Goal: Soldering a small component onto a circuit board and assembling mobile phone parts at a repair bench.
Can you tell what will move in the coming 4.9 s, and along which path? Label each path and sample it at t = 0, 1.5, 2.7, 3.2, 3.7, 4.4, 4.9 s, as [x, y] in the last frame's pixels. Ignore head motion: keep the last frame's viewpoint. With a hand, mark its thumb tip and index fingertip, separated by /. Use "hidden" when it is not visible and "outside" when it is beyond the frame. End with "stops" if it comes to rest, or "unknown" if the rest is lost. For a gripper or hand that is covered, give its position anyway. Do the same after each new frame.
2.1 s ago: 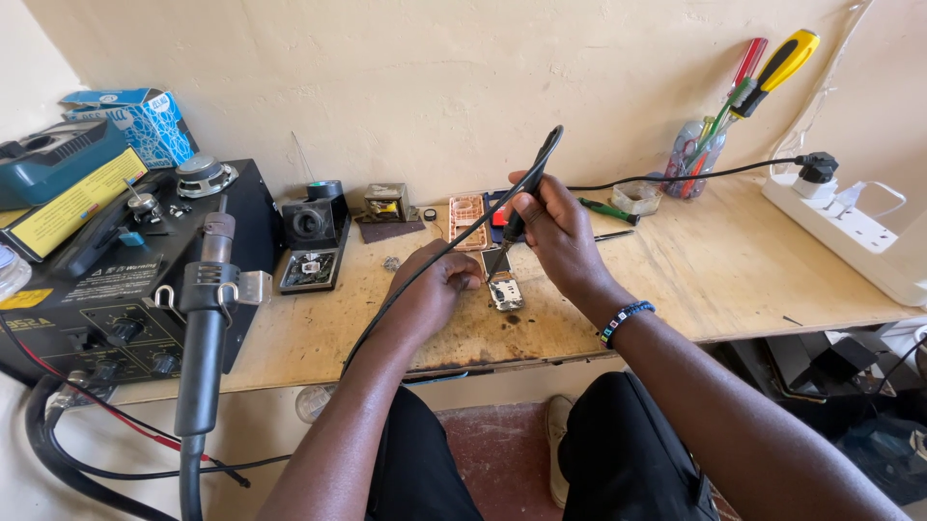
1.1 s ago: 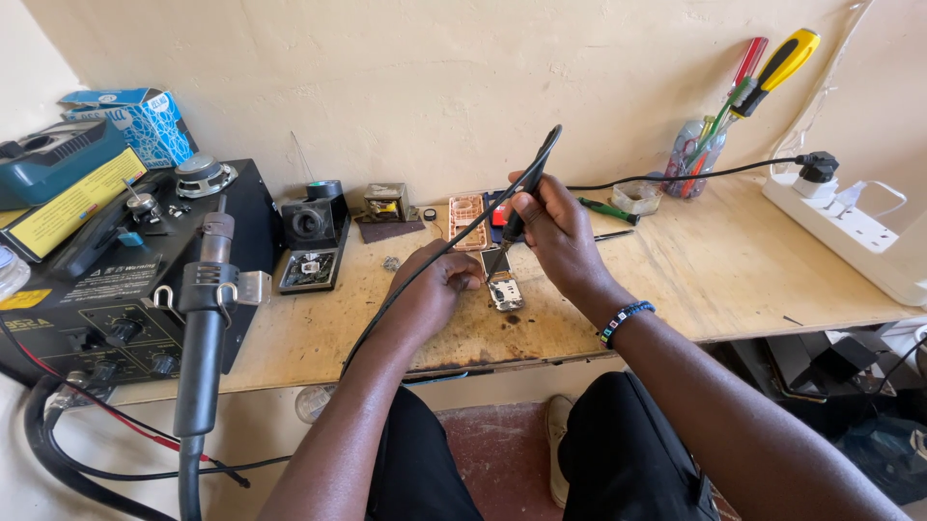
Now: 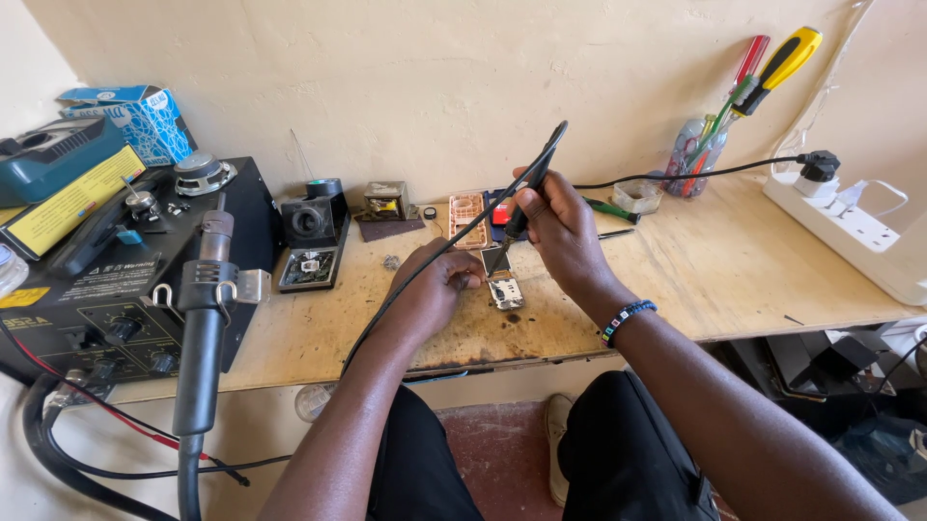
right hand: [526, 193]/[512, 178] [526, 192]/[512, 177] [541, 184]/[525, 182] [527, 201]/[525, 188] [524, 213]/[525, 196] stops

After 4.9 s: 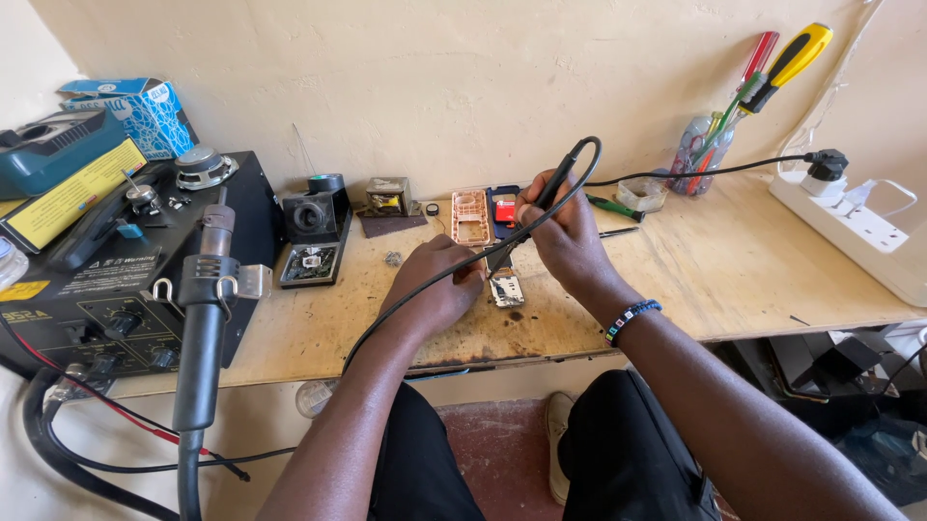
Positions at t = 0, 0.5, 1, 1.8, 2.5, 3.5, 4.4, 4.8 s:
black soldering iron: [539, 205] [540, 204] [543, 203] [554, 195] [539, 189] [294, 212] [295, 220] [295, 220]
left hand: [481, 273]/[480, 268] [481, 272]/[480, 269] [482, 272]/[479, 272] [481, 270]/[484, 273] [478, 260]/[472, 262] [371, 245]/[378, 251] [396, 220]/[396, 221] [407, 237]/[413, 239]
right hand: [526, 208]/[528, 195] [526, 207]/[527, 194] [530, 200]/[533, 187] [541, 191]/[546, 181] [529, 180]/[532, 180] [301, 213]/[282, 202] [370, 198]/[349, 183] [487, 278]/[505, 282]

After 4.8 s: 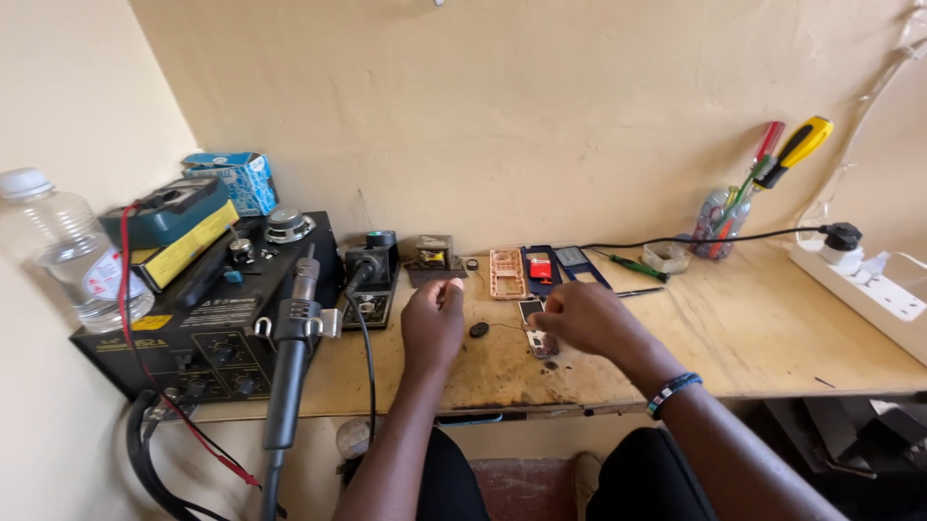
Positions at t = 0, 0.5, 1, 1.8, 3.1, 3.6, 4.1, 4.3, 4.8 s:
phone circuit board with screen: [539, 334] [536, 320] [540, 318] [521, 266] [505, 277] stops
left hand: [461, 287]/[464, 289] [522, 319]/[513, 316] [508, 310]/[512, 309] [507, 270]/[510, 264] [478, 265]/[479, 258] [483, 263]/[484, 259] [484, 261]/[489, 257] [483, 262]/[490, 257] [490, 268]/[490, 267]
right hand: [531, 326]/[546, 331] [523, 345]/[550, 317] [540, 333]/[537, 300] [516, 271]/[523, 244] [507, 276]/[512, 272] [510, 272]/[516, 269] stops

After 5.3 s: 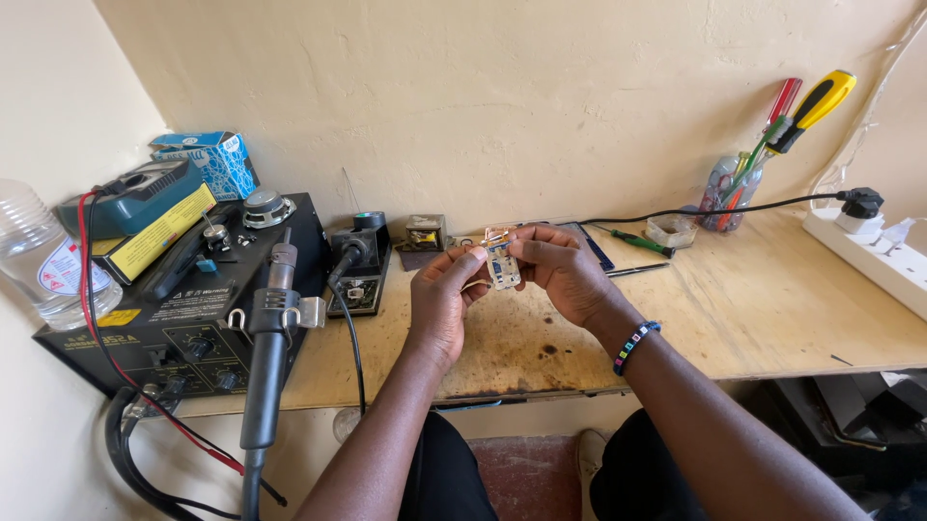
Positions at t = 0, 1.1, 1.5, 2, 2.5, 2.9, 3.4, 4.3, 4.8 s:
phone circuit board with screen: [501, 262] [503, 259] [505, 257] [508, 250] [545, 261] [559, 285] [564, 317] stops
left hand: [481, 253]/[480, 252] [496, 261]/[488, 249] [499, 264]/[492, 252] [498, 252]/[505, 274] [480, 253]/[482, 255] [474, 252]/[474, 253] [471, 249]/[473, 251] [489, 246]/[485, 247] [489, 259]/[490, 254]
right hand: [511, 248]/[504, 244] [513, 247]/[506, 239] [514, 248]/[510, 234] [516, 250]/[515, 237] [547, 253]/[544, 234] [554, 268]/[548, 259] [567, 290]/[560, 295] [559, 232]/[552, 234] [550, 239]/[542, 238]

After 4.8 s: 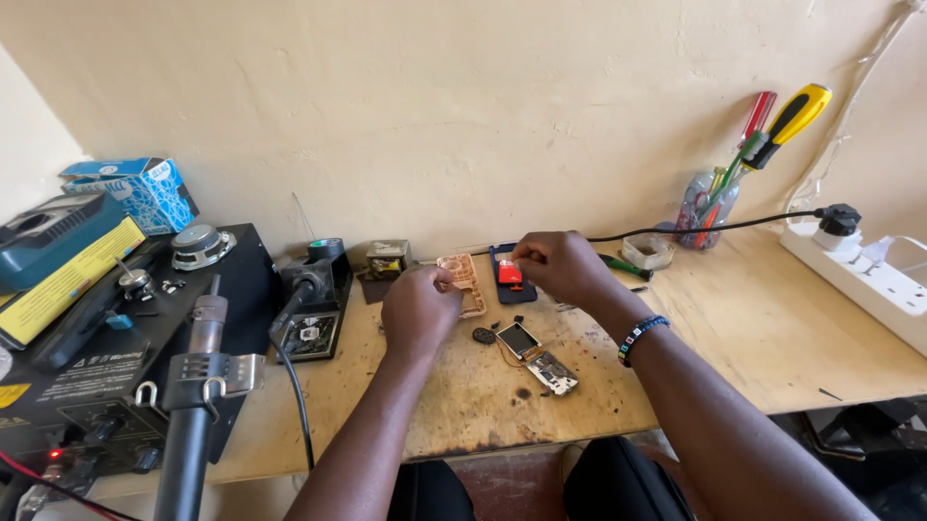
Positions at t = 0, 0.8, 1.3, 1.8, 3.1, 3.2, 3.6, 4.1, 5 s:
phone circuit board with screen: [539, 362] [539, 362] [539, 362] [539, 362] [540, 365] [541, 367] [539, 364] [524, 357] [503, 346]
left hand: [458, 291]/[458, 284] [447, 287]/[451, 284] [448, 288]/[449, 280] [458, 279]/[457, 274] [444, 278]/[443, 270] [444, 278]/[444, 271] [444, 280]/[445, 271] [445, 281]/[446, 273] [452, 282]/[455, 276]
right hand: [523, 267]/[514, 265] [493, 304]/[493, 302] [502, 292]/[497, 290] [546, 252]/[538, 246] [538, 344]/[546, 338] [540, 352]/[549, 346] [537, 357]/[545, 350] [536, 347]/[528, 326] [528, 341]/[513, 335]

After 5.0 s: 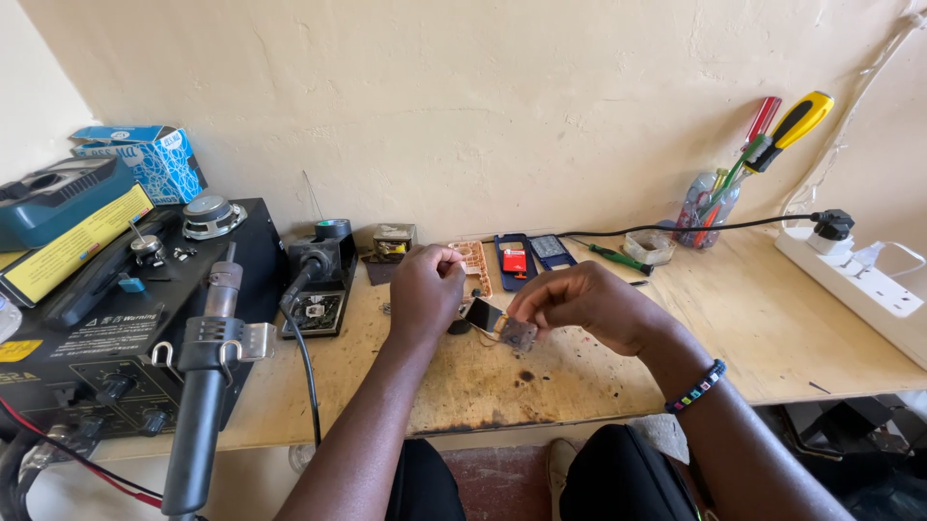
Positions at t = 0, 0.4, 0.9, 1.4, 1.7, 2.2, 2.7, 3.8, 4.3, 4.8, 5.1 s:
phone circuit board with screen: [508, 329] [494, 313] [494, 263] [470, 254] [472, 256] [474, 258] [484, 267] [500, 232] [499, 233] [497, 249] [488, 253]
red phone battery: [514, 259] [514, 259] [514, 259] [510, 258] [513, 258] [521, 233] [496, 239] [447, 231] [451, 242] [472, 245] [467, 250]
left hand: [458, 266]/[461, 261] [462, 265]/[463, 260] [494, 261]/[487, 240] [472, 246]/[462, 228] [476, 247]/[465, 230] [476, 249]/[456, 227] [507, 260]/[492, 232] [436, 229]/[433, 211] [445, 228]/[441, 221] [471, 245]/[457, 220] [467, 244]/[450, 222]
right hand: [533, 325]/[519, 318] [509, 318]/[498, 304] [504, 238]/[499, 226] [511, 263]/[509, 243] [512, 270]/[509, 242] [534, 222]/[532, 209] [510, 238]/[511, 228] [519, 236]/[521, 228] [514, 238]/[518, 228] [501, 254]/[505, 241] [491, 263]/[495, 248]

